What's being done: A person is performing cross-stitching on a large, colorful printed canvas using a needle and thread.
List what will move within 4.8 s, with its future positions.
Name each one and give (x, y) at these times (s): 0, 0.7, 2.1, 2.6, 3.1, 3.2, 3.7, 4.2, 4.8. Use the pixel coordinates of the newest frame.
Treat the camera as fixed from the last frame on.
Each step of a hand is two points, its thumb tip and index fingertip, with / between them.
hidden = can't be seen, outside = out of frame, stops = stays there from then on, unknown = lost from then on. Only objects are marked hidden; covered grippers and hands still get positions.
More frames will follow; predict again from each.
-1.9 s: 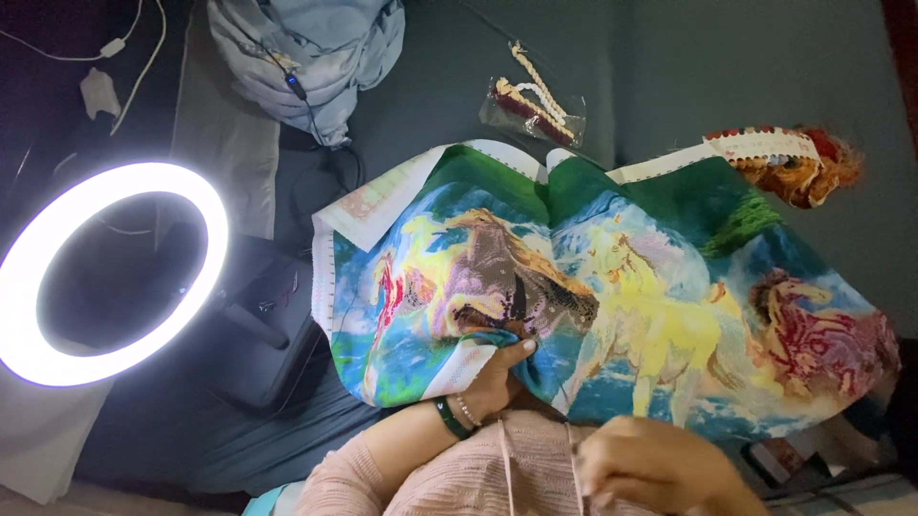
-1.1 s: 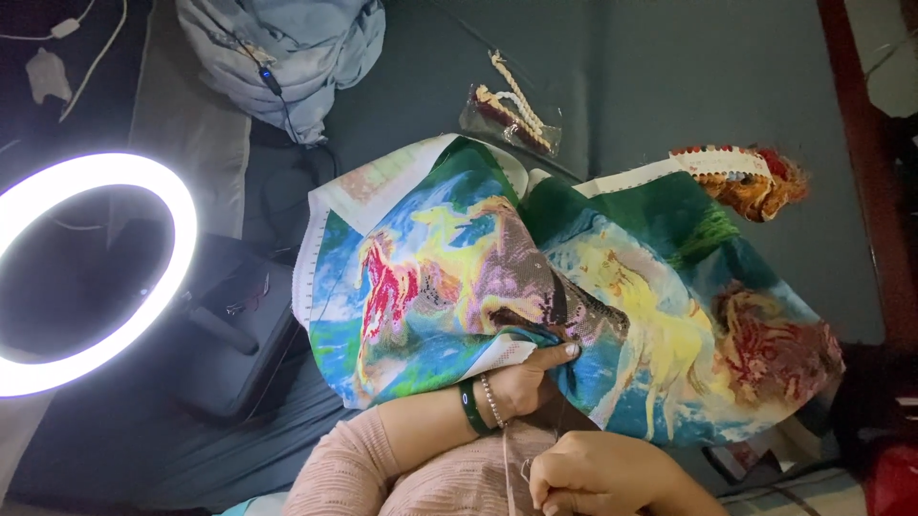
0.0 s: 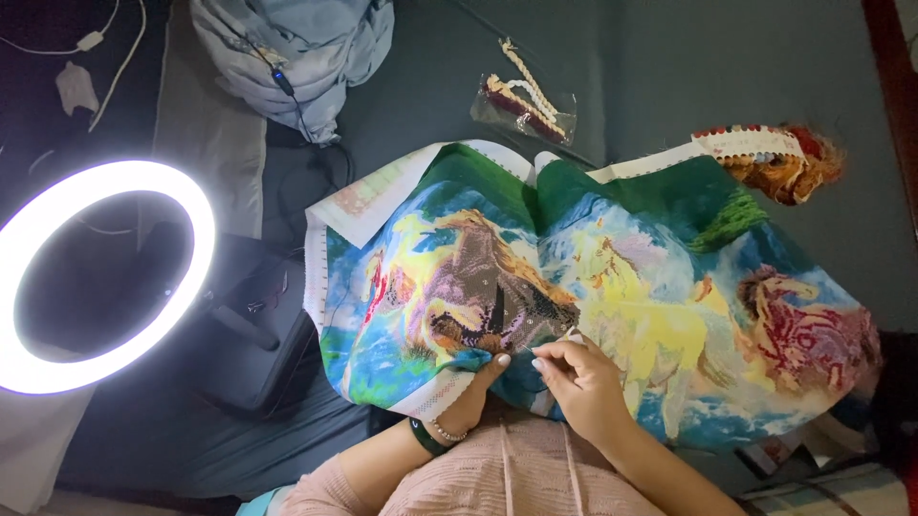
needle with dark thread: (526, 351) (525, 349) (519, 346) (514, 337) (514, 337) (513, 337) (515, 332) (492, 319) (568, 337)
left hand: (503, 355)/(488, 359) (510, 351)/(512, 346) (503, 354)/(478, 375) (496, 350)/(498, 334) (505, 340)/(515, 338) (504, 340)/(515, 336) (496, 363)/(506, 344) (492, 361)/(483, 344) (507, 353)/(506, 346)
right hand: (539, 364)/(533, 352) (537, 360)/(533, 349) (531, 349)/(525, 347) (524, 339)/(520, 340) (523, 338)/(519, 335) (522, 338)/(520, 336) (523, 339)/(522, 334) (510, 331)/(504, 343) (588, 345)/(572, 334)

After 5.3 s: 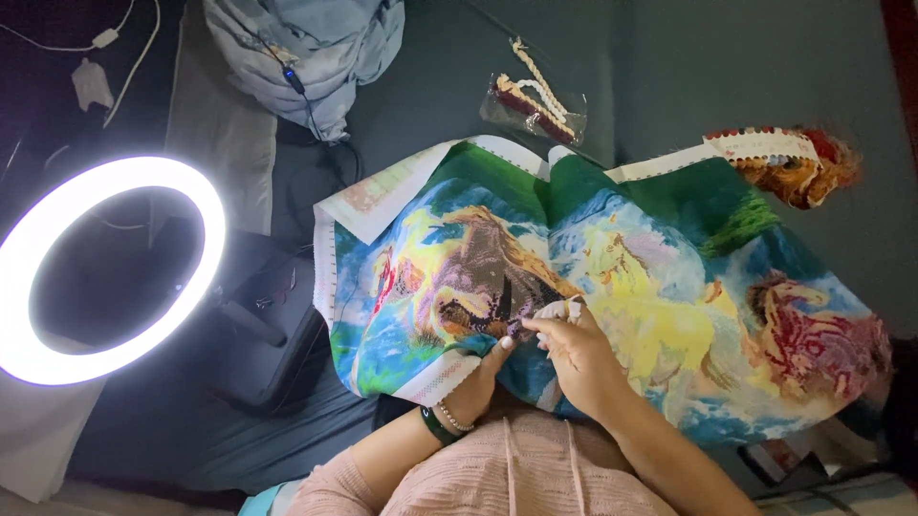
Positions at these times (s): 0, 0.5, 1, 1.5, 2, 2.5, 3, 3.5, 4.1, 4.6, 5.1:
left hand: (509, 340)/(483, 373) (506, 340)/(495, 363) (507, 342)/(485, 364) (505, 336)/(474, 369) (501, 333)/(478, 359) (504, 331)/(465, 365) (509, 337)/(485, 345) (515, 329)/(494, 340) (502, 335)/(499, 339) (511, 326)/(489, 330) (511, 330)/(467, 340)
right hand: (545, 340)/(526, 324) (532, 342)/(527, 337) (533, 350)/(525, 346) (532, 350)/(530, 354) (528, 348)/(527, 346) (530, 345)/(530, 349) (531, 339)/(526, 339) stops

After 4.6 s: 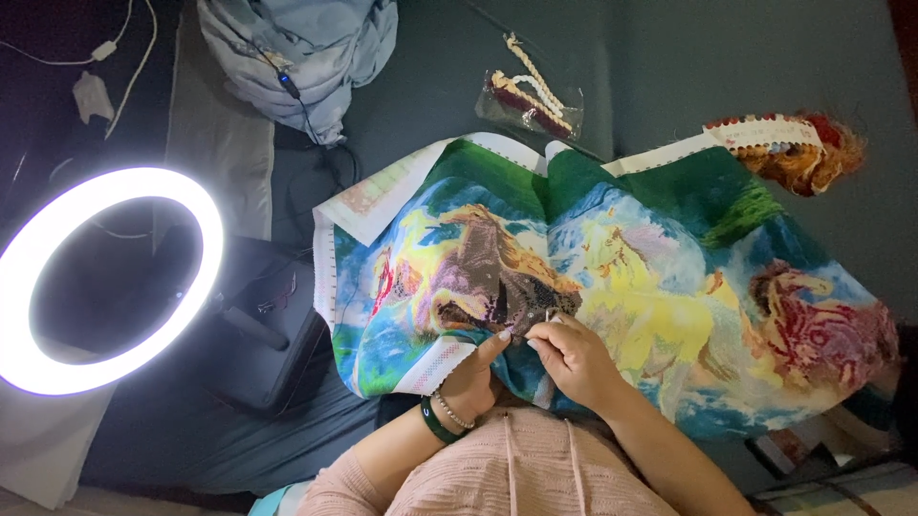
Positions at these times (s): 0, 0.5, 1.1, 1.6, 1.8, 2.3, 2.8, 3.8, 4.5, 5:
needle with dark thread: (521, 337) (521, 336) (507, 318) (516, 288) (523, 264) (581, 278) (617, 191) (542, 331) (510, 296) (521, 329)
left hand: (511, 324)/(490, 329) (511, 328)/(468, 339) (513, 344)/(485, 363) (508, 326)/(502, 310) (510, 335)/(501, 326) (515, 345)/(492, 352) (529, 354)/(530, 346) (518, 366)/(527, 344) (511, 339)/(506, 341) (496, 367)/(507, 336)
right hand: (530, 338)/(522, 342) (532, 334)/(525, 339) (520, 329)/(519, 317) (517, 291)/(515, 303) (531, 270)/(527, 270) (594, 287)/(582, 282) (634, 187)/(629, 193) (571, 344)/(554, 333) (523, 304)/(514, 300) (535, 340)/(528, 330)

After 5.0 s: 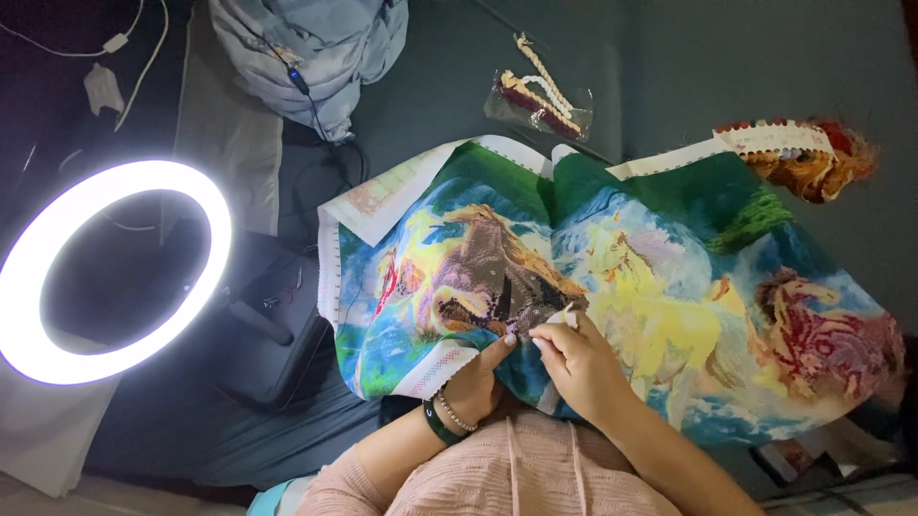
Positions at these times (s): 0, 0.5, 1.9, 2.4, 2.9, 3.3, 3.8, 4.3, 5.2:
needle with dark thread: (525, 333) (525, 339) (523, 336) (598, 304) (601, 236) (584, 226) (546, 243) (535, 235) (525, 223)
left hand: (499, 368)/(511, 338) (510, 346)/(481, 359) (509, 339)/(493, 343) (506, 352)/(470, 320) (492, 353)/(484, 323) (511, 366)/(515, 356) (467, 378)/(485, 360) (537, 254)/(535, 236) (501, 221)/(509, 211)
right hand: (540, 344)/(532, 333) (537, 347)/(534, 347) (533, 338)/(529, 336) (607, 311)/(600, 310) (613, 241)/(610, 235) (595, 234)/(588, 233) (552, 245)/(555, 250) (541, 233)/(544, 237) (535, 220)/(522, 213)

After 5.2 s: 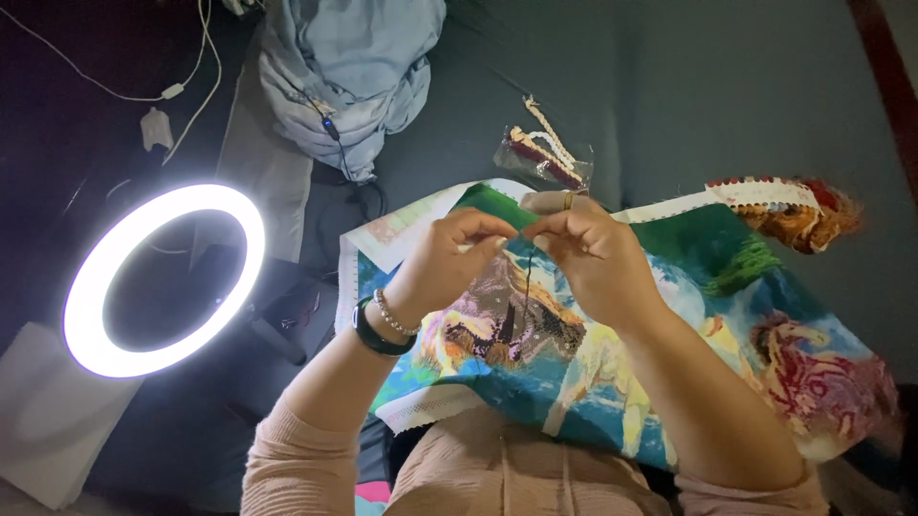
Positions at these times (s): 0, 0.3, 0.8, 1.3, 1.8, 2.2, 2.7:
needle with dark thread: (524, 241) (526, 249) (519, 257) (517, 261) (520, 261) (518, 278) (518, 312)
left hand: (504, 239)/(511, 232) (511, 254)/(522, 251) (518, 266)/(520, 264) (496, 272)/(505, 269) (497, 270)/(508, 272) (506, 264)/(518, 264) (512, 365)/(527, 367)
right hand: (532, 238)/(522, 232) (533, 244)/(530, 239) (523, 252)/(521, 244) (527, 252)/(521, 246) (539, 251)/(529, 251) (530, 306)/(524, 315) (537, 310)/(529, 309)

